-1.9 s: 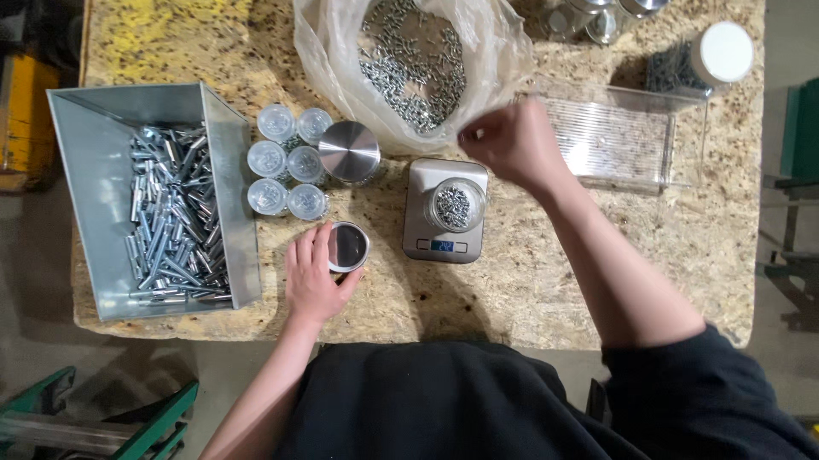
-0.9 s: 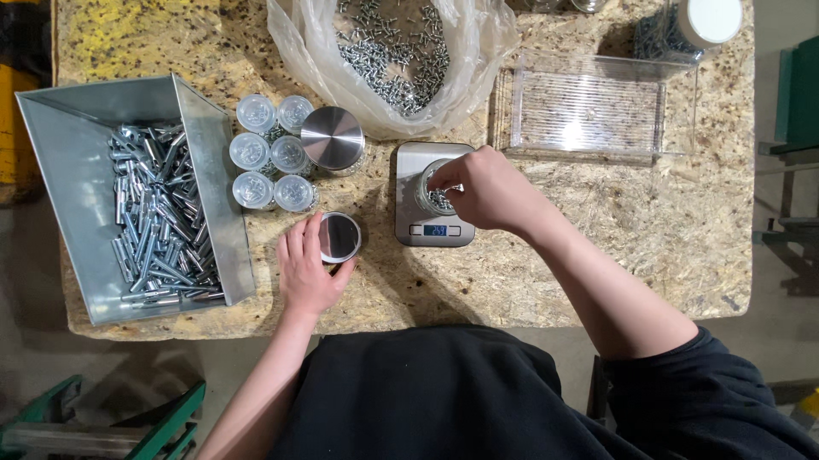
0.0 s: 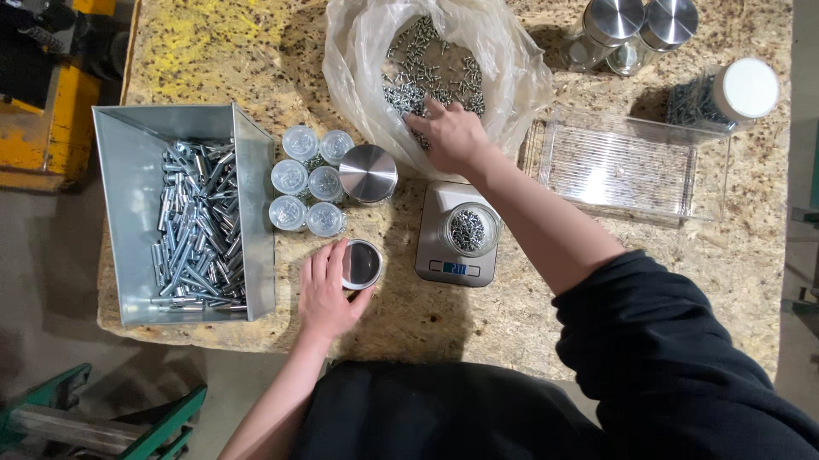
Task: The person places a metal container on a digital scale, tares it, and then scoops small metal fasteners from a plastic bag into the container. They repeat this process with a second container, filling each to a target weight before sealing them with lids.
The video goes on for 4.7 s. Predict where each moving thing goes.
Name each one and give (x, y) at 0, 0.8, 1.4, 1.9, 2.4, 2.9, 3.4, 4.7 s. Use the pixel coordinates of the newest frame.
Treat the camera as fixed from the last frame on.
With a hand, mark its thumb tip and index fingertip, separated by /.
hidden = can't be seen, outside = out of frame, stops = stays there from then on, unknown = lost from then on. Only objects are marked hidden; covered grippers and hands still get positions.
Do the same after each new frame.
pinch of small screws: hidden hidden hidden (435, 127) (464, 111) (472, 217) (464, 229) (477, 226)
right hand: (450, 143)/(411, 131) (430, 144)/(427, 146) (433, 149)/(419, 148) (437, 139)/(429, 136) (474, 115)/(457, 107) (472, 226)/(468, 214) (463, 238)/(464, 234) (480, 231)/(477, 233)

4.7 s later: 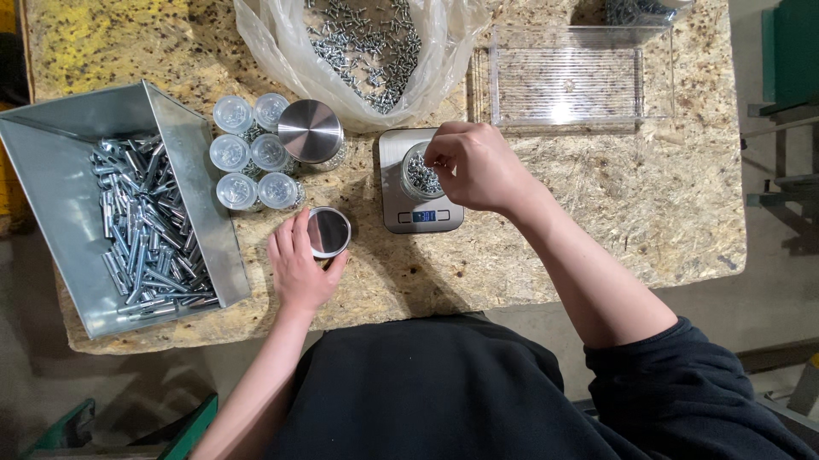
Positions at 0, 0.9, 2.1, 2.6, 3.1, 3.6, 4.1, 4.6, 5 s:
small glass jar of screws: (426, 171) (426, 171) (426, 171) (426, 171) (426, 171) (426, 171) (426, 171) (429, 168) (424, 198)
round steel jar lid: (325, 231) (325, 231) (325, 231) (325, 231) (325, 231) (325, 231) (325, 236) (341, 225) (377, 195)
left hand: (344, 253)/(306, 211) (344, 253)/(306, 211) (346, 248)/(303, 212) (349, 248)/(305, 210) (346, 251)/(308, 211) (347, 252)/(309, 210) (347, 254)/(304, 214) (361, 246)/(318, 199) (386, 227)/(374, 154)
right hand: (435, 168)/(432, 171) (433, 156)/(425, 151) (396, 74)/(393, 96) (413, 73)/(403, 84) (439, 169)/(432, 163) (473, 175)/(471, 163) (457, 196)/(465, 141) (406, 199)/(444, 143) (406, 229)/(431, 165)

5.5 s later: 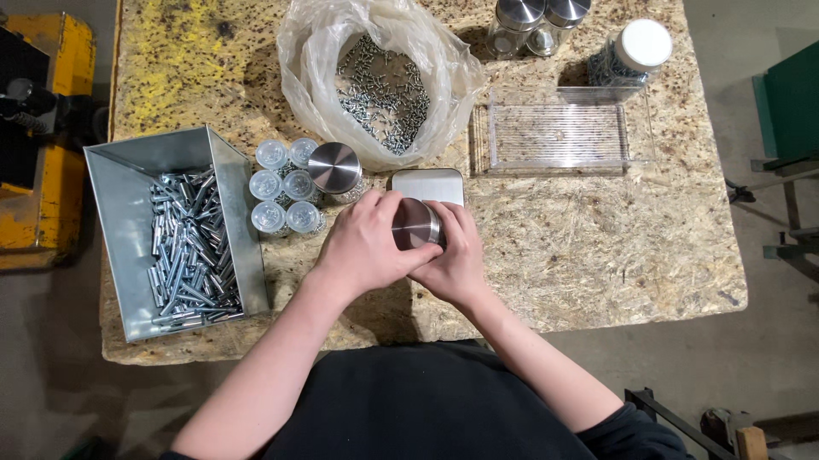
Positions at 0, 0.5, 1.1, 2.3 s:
small glass jar of screws: (421, 226) (426, 240) (425, 242) (402, 252)
round steel jar lid: (413, 225) (420, 239) (419, 242) (393, 250)
left hand: (433, 253)/(401, 201) (446, 267)/(455, 220) (449, 265)/(434, 199) (413, 275)/(393, 224)
right hand: (407, 252)/(427, 205) (402, 266)/(424, 215) (402, 268)/(420, 215) (375, 301)/(379, 254)

